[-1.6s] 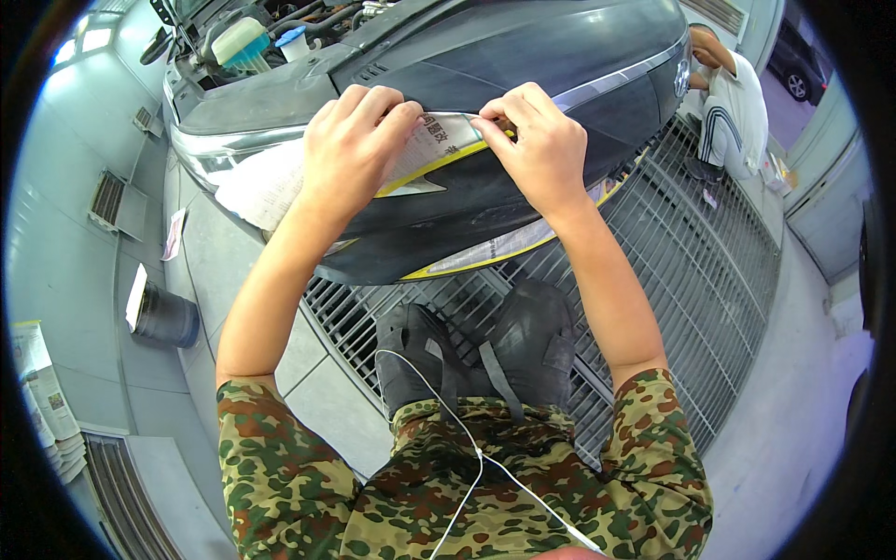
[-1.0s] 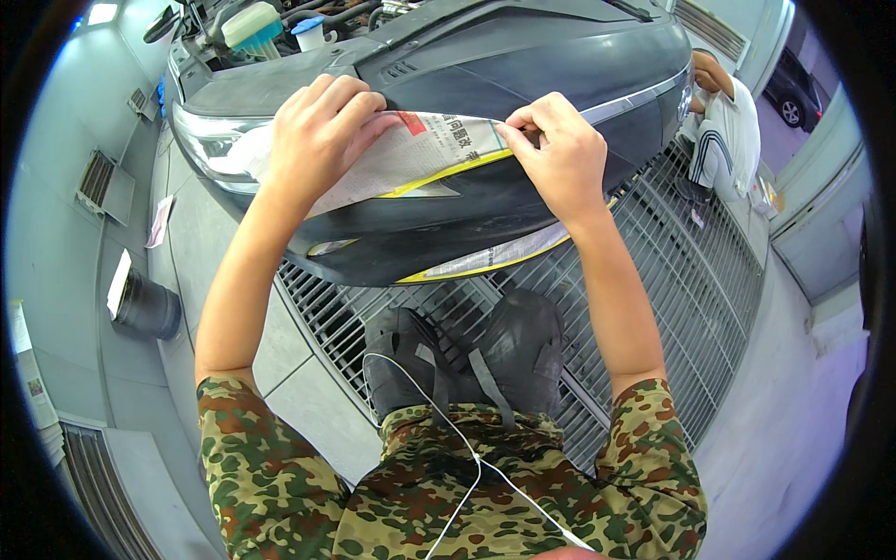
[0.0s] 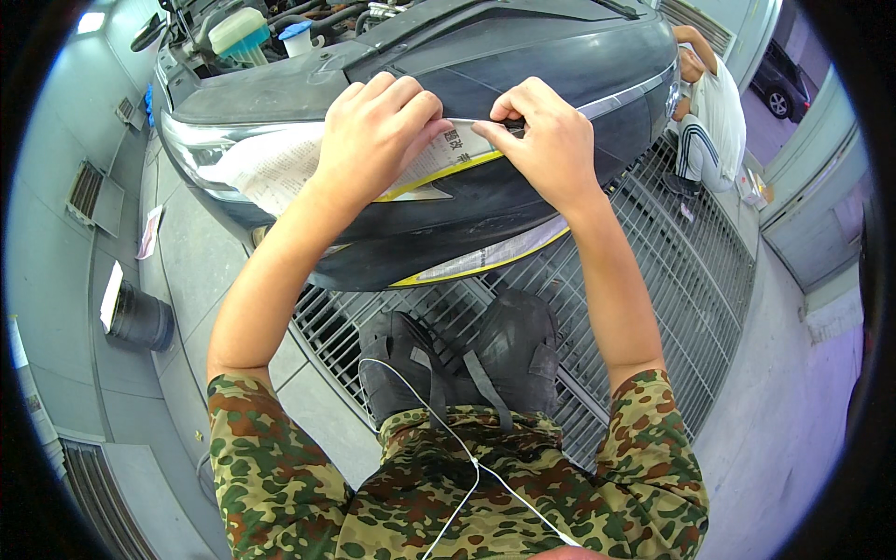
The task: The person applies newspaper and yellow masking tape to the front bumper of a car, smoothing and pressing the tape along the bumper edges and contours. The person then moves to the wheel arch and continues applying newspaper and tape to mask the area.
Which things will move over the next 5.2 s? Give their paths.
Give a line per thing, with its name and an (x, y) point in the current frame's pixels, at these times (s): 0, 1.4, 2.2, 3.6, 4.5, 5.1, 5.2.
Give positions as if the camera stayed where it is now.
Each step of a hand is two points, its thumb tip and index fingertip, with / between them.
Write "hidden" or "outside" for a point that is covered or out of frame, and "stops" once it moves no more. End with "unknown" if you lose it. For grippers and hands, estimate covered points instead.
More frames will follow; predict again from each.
newspaper sheet with yellow taped edges: (322, 171) (367, 165) (383, 158) (374, 154) (369, 155) (349, 171) (351, 171)
roll of yellow masking tape: hidden (532, 164) (538, 164) (544, 157) (498, 159) (345, 140) (343, 136)
left hand: (444, 128)/(426, 118) (385, 117)/(349, 108) (403, 172)/(413, 110) (337, 148)/(322, 96) (342, 144)/(334, 116) (316, 129)/(322, 122) (320, 128)/(321, 122)
right hand: (480, 125)/(502, 119) (480, 123)/(506, 122) (484, 126)/(512, 125) (489, 125)/(515, 123) (469, 92)/(475, 99) (334, 96)/(342, 86) (331, 98)/(339, 88)

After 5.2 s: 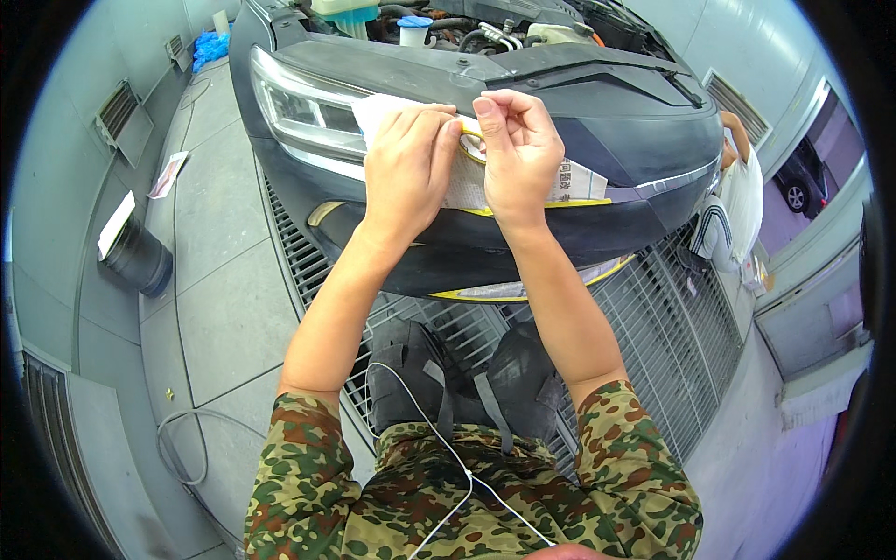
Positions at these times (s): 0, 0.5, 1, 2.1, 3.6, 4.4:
newspaper sheet with yellow taped edges: (468, 176) (456, 166) (454, 165) (448, 160) (487, 162) (474, 170)
roll of yellow masking tape: (476, 143) (520, 148) hidden hidden hidden (619, 205)
left hand: (452, 127)/(451, 122) (420, 91)/(416, 92) (417, 91)/(400, 98) (408, 98)/(388, 100) (478, 179)/(486, 122) unknown
right hand: (478, 104)/(484, 99) (487, 136)/(495, 117) (503, 138)/(496, 124) (494, 134)/(469, 117) (569, 158)/(588, 165) (591, 173)/(608, 181)

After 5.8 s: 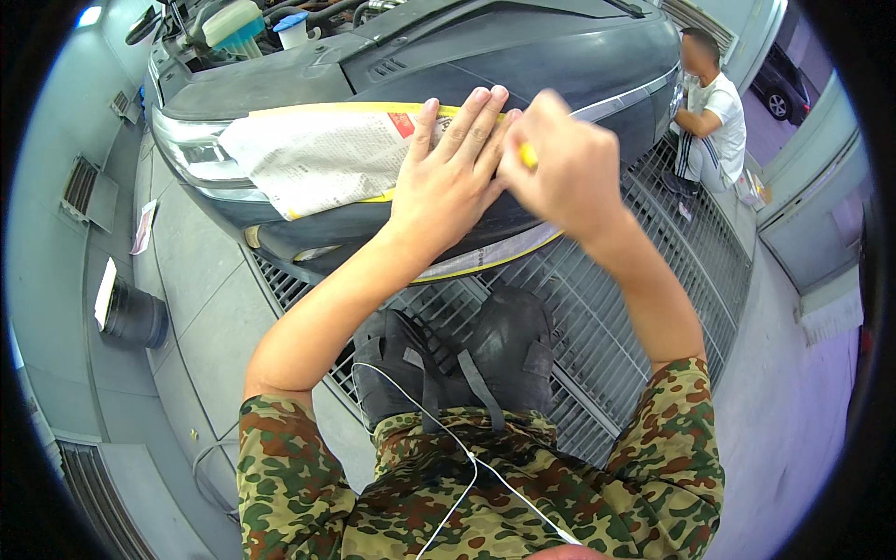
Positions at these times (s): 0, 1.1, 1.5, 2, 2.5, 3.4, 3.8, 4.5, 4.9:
newspaper sheet with yellow taped edges: (364, 154) (361, 147) (359, 148) (359, 149) (359, 148) (367, 157) (367, 153) (381, 154) (393, 159)
roll of yellow masking tape: (529, 154) (544, 178) (546, 178) (545, 177) (545, 175) (543, 176) (540, 177) stops
left hand: (500, 183)/(510, 113) (266, 124)/(252, 95) (266, 114)/(259, 109) (259, 119)/(252, 118) (295, 117)/(281, 104) (315, 155)/(293, 149) (310, 149)/(300, 121) (372, 111)/(354, 106) (383, 138)/(364, 130)
right hand: (502, 153)/(515, 147) (522, 123)/(535, 113) (524, 122)/(530, 117) (526, 121)/(531, 124) (525, 118)/(531, 122) (523, 121)/(529, 121) (518, 121)/(525, 122) stops

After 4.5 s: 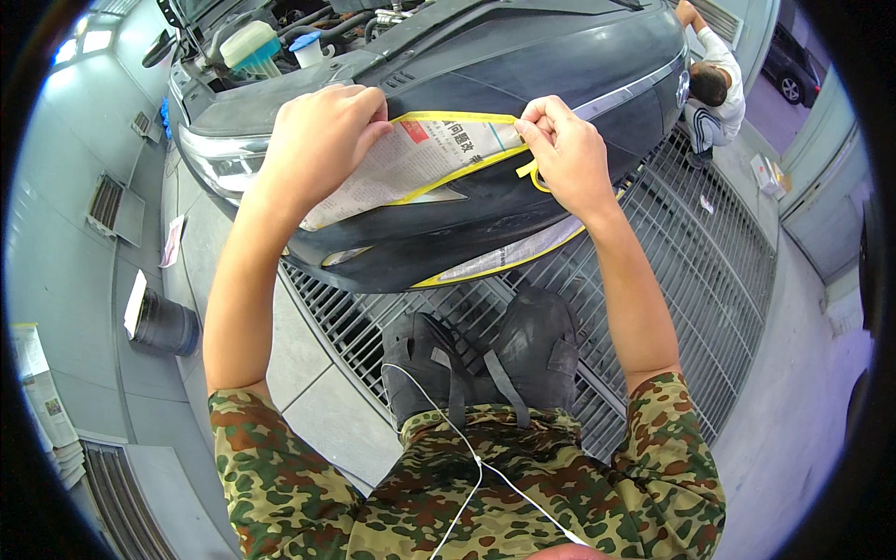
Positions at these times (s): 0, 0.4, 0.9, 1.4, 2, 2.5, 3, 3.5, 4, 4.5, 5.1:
newspaper sheet with yellow taped edges: (396, 162) (408, 167) (437, 163) (431, 168) (392, 170) (380, 173) (392, 168) (383, 170) (371, 178) (363, 187) (384, 172)
roll of yellow masking tape: (543, 176) (543, 175) (546, 177) (557, 186) (537, 175) (523, 155) (532, 169) (541, 184) (539, 205) (542, 226) (542, 215)
left hand: (385, 123)/(368, 119) (396, 148)/(378, 141) (409, 178)/(393, 172) (395, 188)/(377, 179) (380, 143)/(374, 131) (373, 129)/(357, 131) (377, 120)/(347, 125) (347, 152)/(329, 154) (332, 166)/(315, 177) (314, 178)/(301, 195) (336, 163)/(298, 155)
right hand: (519, 125)/(527, 124) (519, 125)/(529, 122) (519, 133)/(528, 129) (525, 162)/(538, 139) (506, 130)/(515, 129) (499, 126)/(514, 128) (500, 124)/(517, 126) (513, 136)/(513, 123) (513, 156)/(514, 164) (508, 180)/(510, 191) (505, 163)/(508, 179)

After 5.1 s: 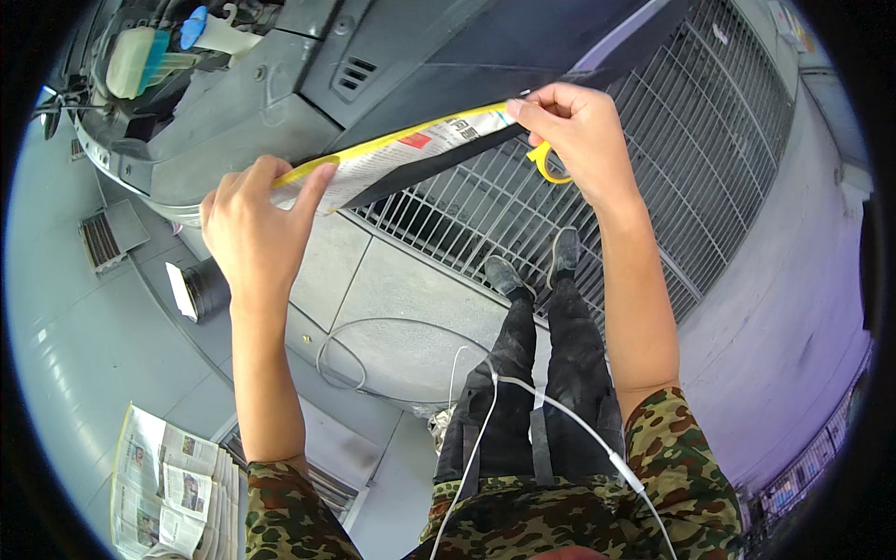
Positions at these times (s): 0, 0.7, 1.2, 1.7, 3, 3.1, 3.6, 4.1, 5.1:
newspaper sheet with yellow taped edges: (381, 162) (415, 145) (462, 132) (442, 136) (372, 167) (368, 167) (363, 170) (362, 169) (373, 163)
roll of yellow masking tape: (554, 162) (556, 156) (556, 156) (548, 160) (512, 158) (512, 159) (520, 161) (519, 159) (521, 152)
left hand: (326, 171)/(281, 179) (400, 205)/(367, 161) (443, 162)/(441, 144) (424, 157)/(410, 154) (294, 178)/(288, 189) (287, 183)/(284, 192) (268, 182)/(275, 191) (270, 178)/(275, 189) (243, 177)/(254, 187)
right hand: (508, 106)/(511, 112) (513, 124)/(516, 120) (509, 124)/(513, 121) (503, 116)/(501, 112) (501, 98)/(494, 100) (502, 99)/(495, 100) (504, 96)/(499, 101) (508, 94)/(499, 102) (529, 105)/(511, 105)

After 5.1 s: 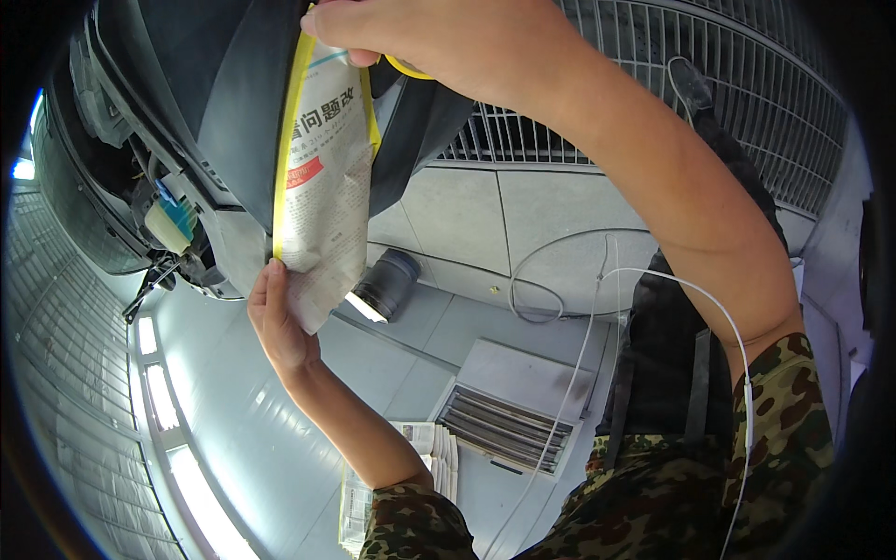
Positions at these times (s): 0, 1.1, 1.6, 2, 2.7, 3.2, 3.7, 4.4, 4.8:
roll of yellow masking tape: (413, 62) hidden (411, 60) (420, 57) (423, 56) (428, 54) (445, 45) (446, 47) (431, 56)
left hand: (270, 261)/(291, 254) (263, 255)/(274, 265) (265, 250)/(279, 261) (273, 244)/(285, 264) (279, 230)/(287, 271) (291, 234)/(299, 246) (292, 230)/(301, 239) (292, 228)/(298, 237) (298, 229)/(286, 241)
right hand: (323, 24)/(343, 29) (332, 2)/(363, 18) (322, 8)/(355, 33) (311, 7)/(344, 19) (325, 14)/(343, 20) (331, 11)/(345, 27) outside/(362, 8) outside/(378, 3) (348, 13)/(362, 11)

